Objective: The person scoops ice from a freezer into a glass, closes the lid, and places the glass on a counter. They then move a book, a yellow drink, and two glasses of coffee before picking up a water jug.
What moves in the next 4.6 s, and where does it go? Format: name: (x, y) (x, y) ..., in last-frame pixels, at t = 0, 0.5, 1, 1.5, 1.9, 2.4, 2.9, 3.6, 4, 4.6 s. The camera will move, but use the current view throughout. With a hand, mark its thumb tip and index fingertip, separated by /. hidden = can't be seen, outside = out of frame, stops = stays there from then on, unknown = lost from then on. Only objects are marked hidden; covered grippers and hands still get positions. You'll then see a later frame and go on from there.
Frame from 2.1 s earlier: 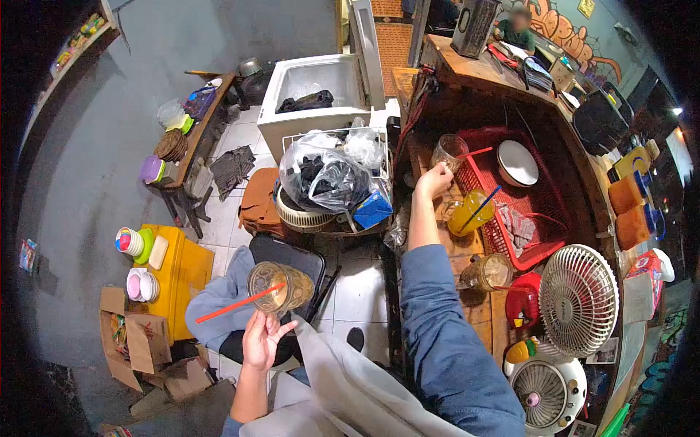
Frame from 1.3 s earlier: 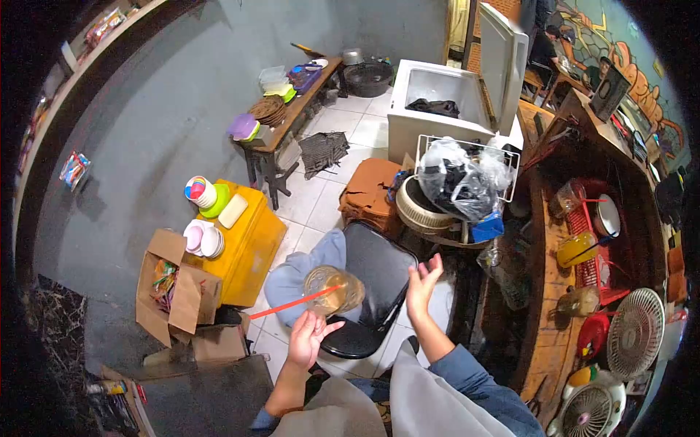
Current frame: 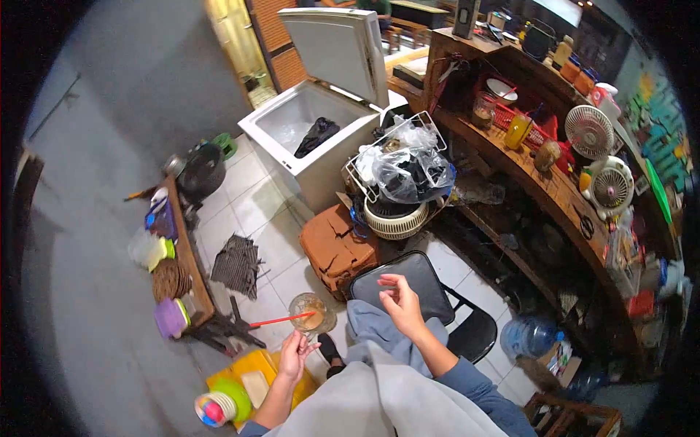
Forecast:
glass mug of coffee with red straw: (312, 315) (259, 261) (279, 216) (290, 164) (329, 171) (340, 191) (339, 182) (259, 117) (284, 101) (284, 116)
small black-handled knife: hidden hidden hidden hidden hidden hidden (517, 153) (335, 126) (301, 144) (308, 135)
clear plastic bag of ice: (289, 138) (289, 138) (289, 138) (289, 138) (289, 138) (289, 138) (289, 138) (289, 138) (289, 138) (300, 116)
left hand: (294, 330)/(299, 345) (242, 271)/(242, 285) (257, 222)/(254, 237) (272, 165)/(266, 174) (309, 172)/(310, 179) (322, 189)/(321, 201) (323, 184)/(328, 191) (249, 123)/(249, 130) (275, 106)/(274, 110) (275, 116)/(280, 120)
right hand: (384, 294)/(385, 279) (330, 268)/(337, 256) (381, 246)/(390, 237) (418, 179)/(422, 176) (519, 157)/(524, 156) (521, 155)/(528, 151) (516, 154)/(521, 155) (329, 127)/(336, 122) (306, 141)/(309, 144) (308, 135)/(310, 137)

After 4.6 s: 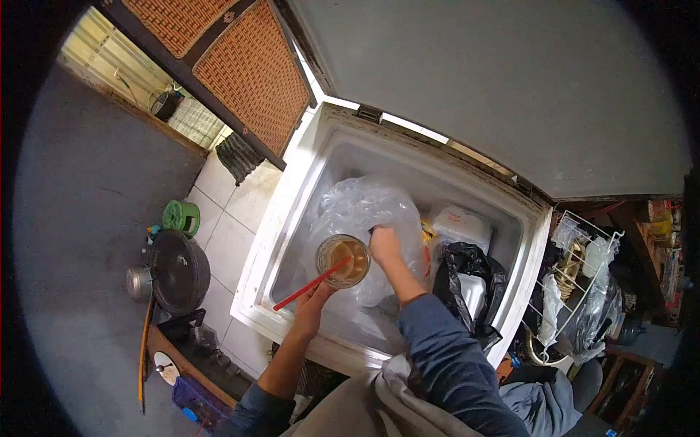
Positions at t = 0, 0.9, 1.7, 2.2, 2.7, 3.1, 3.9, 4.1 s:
small black-handled knife: (372, 231) hidden (373, 278) (382, 260) (388, 264) (387, 259) (384, 261) (377, 270)
clear plastic bag of ice: (366, 227) (374, 249) (378, 252) (376, 250) (378, 252) (378, 247) stops
left hand: (324, 281)/(335, 273) (327, 279)/(331, 290) (323, 280)/(329, 288) (326, 284)/(334, 288) (321, 276)/(325, 288) stops
right hand: (374, 235)/(375, 232) (372, 282)/(385, 268) (374, 294)/(383, 276) (371, 278)/(388, 266) (378, 268)/(385, 266) (382, 263)/(389, 259) (386, 266)/(388, 260) (383, 283)/(382, 274)

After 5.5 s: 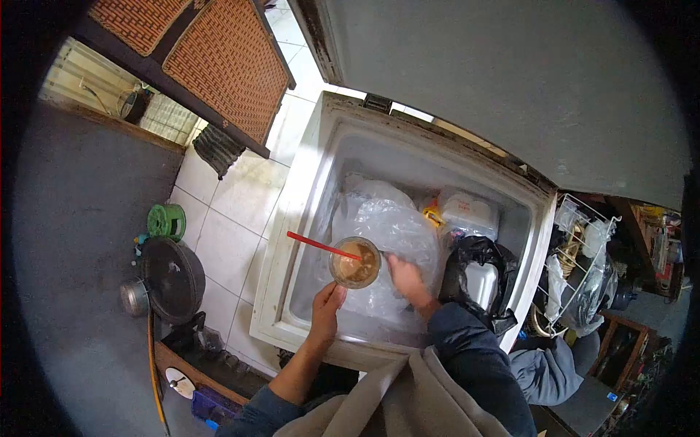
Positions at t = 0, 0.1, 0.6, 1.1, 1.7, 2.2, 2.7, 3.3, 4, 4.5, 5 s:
glass mug of coffee with red straw: (354, 262) (354, 261) (356, 262) (356, 261) (394, 272) (429, 272) (348, 271) (355, 290) (353, 286) stops
small black-handled knife: (386, 256) (400, 252) (401, 258) (403, 263) (633, 245) (638, 197) hidden hidden hidden hidden hidden
metal ice scoop: hidden hidden hidden hidden hidden hidden hidden hidden (390, 238) (384, 254) (361, 273)
clear plastic bag of ice: (385, 235) (386, 236) (392, 240) (390, 246) (428, 252) (428, 252) (394, 239) (380, 215) (386, 227) (381, 229) (391, 233)
left hand: (339, 286)/(348, 283) (339, 286)/(348, 284) (342, 287)/(349, 289) (339, 287)/(346, 292) (376, 296)/(369, 311) (413, 304)/(410, 318) (335, 297)/(342, 298) (335, 310)/(345, 313) (335, 304)/(343, 308) (334, 304)/(344, 300) (331, 304)/(341, 301)
right hand: (392, 268)/(390, 260) (397, 247)/(398, 237) (418, 262)/(420, 251) (406, 274)/(405, 269) (630, 253)/(635, 245) (635, 201)/(640, 204) (374, 257)/(377, 251) (364, 211)/(365, 206) (405, 230)/(406, 224) (394, 250)/(394, 244) (370, 274)/(368, 268)

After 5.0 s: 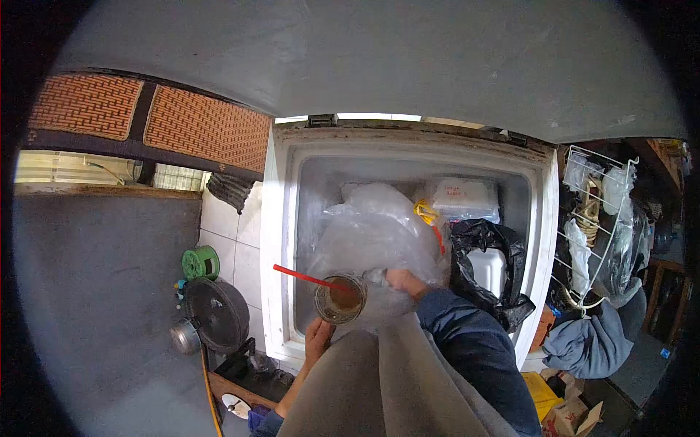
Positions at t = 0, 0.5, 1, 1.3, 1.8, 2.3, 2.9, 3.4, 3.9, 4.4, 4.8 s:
glass mug of coffee with red straw: (340, 298) (330, 277) (371, 267) (375, 265) (342, 270) (332, 274) stops
metal ice scoop: (377, 277) (417, 260) (419, 258) (421, 260) (384, 269) (377, 253) (394, 252) (392, 255) (386, 266) (388, 270) (392, 261)
left hand: (325, 321)/(337, 315) (313, 309)/(328, 303) (368, 284)/(366, 289) (364, 286)/(363, 295) (329, 292)/(330, 304) (318, 294)/(329, 295) (322, 293)/(335, 289) (323, 292)/(336, 289) (322, 293)/(334, 294) stops
right hand: (386, 277)/(384, 271) (432, 256)/(430, 249) (452, 265)/(449, 250) (454, 267)/(457, 248) (397, 261)/(397, 251) (386, 239)/(388, 225) (403, 238)/(406, 229) (396, 243)/(397, 237) (391, 255)/(391, 252) (394, 260)/(398, 259) (408, 260)/(411, 258)

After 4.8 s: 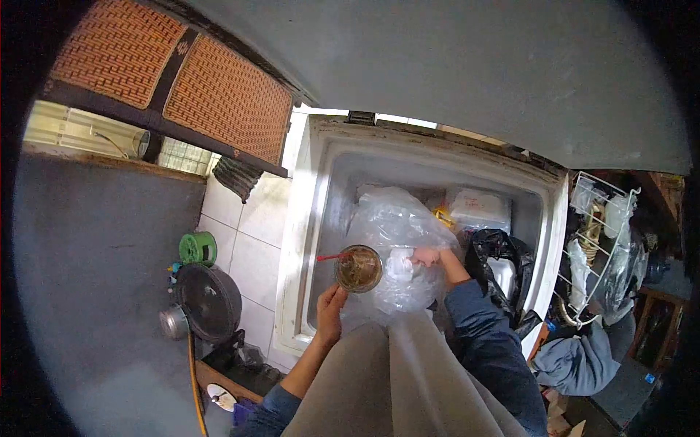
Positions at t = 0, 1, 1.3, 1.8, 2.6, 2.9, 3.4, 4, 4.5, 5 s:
glass mug of coffee with red straw: (358, 269) (391, 267) (366, 277) (358, 278) (357, 276) (352, 276) (384, 254) (376, 264) (353, 271) (352, 279)
metal ice scoop: (400, 264) (434, 263) (421, 267) (408, 252) (394, 271) (394, 262) (448, 261) (425, 265) (416, 266) (392, 255)
left hand: (342, 286)/(350, 293) (373, 285)/(374, 296) (349, 302)/(352, 308) (341, 296)/(354, 292) (339, 295)/(353, 294) (335, 296)/(344, 301) (364, 274)/(364, 282) (359, 284)/(369, 281) (338, 289)/(350, 289) (334, 298)/(348, 291)
right hand: (416, 264)/(419, 263) (465, 274)/(468, 253) (442, 261)/(443, 253) (417, 241)/(416, 237) (400, 272)/(401, 270) (404, 260)/(400, 258) (479, 262)/(478, 253) (458, 277)/(463, 258) (441, 265)/(441, 253) (403, 243)/(402, 238)

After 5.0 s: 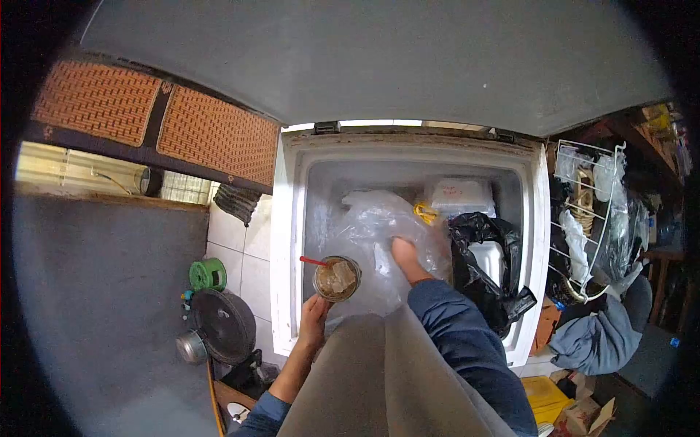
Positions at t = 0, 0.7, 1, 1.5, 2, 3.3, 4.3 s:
glass mug of coffee with red straw: (337, 279) (336, 274) (335, 274) (335, 274) (335, 273) (385, 263) (354, 274)
metal ice scoop: (385, 256) (390, 255) (390, 258) (389, 264) (391, 262) (418, 261) (393, 265)
left hand: (321, 298)/(335, 291) (318, 292)/(335, 284) (318, 293)/(333, 285) (317, 293)/(334, 283) (317, 292)/(335, 286) (368, 280)/(373, 287) (336, 288)/(347, 291)
right hand: (394, 243)/(393, 238) (396, 244)/(394, 241) (399, 238)/(400, 234) (399, 266)/(400, 263) (400, 266)/(399, 262) (451, 269)/(461, 250) (390, 244)/(388, 245)

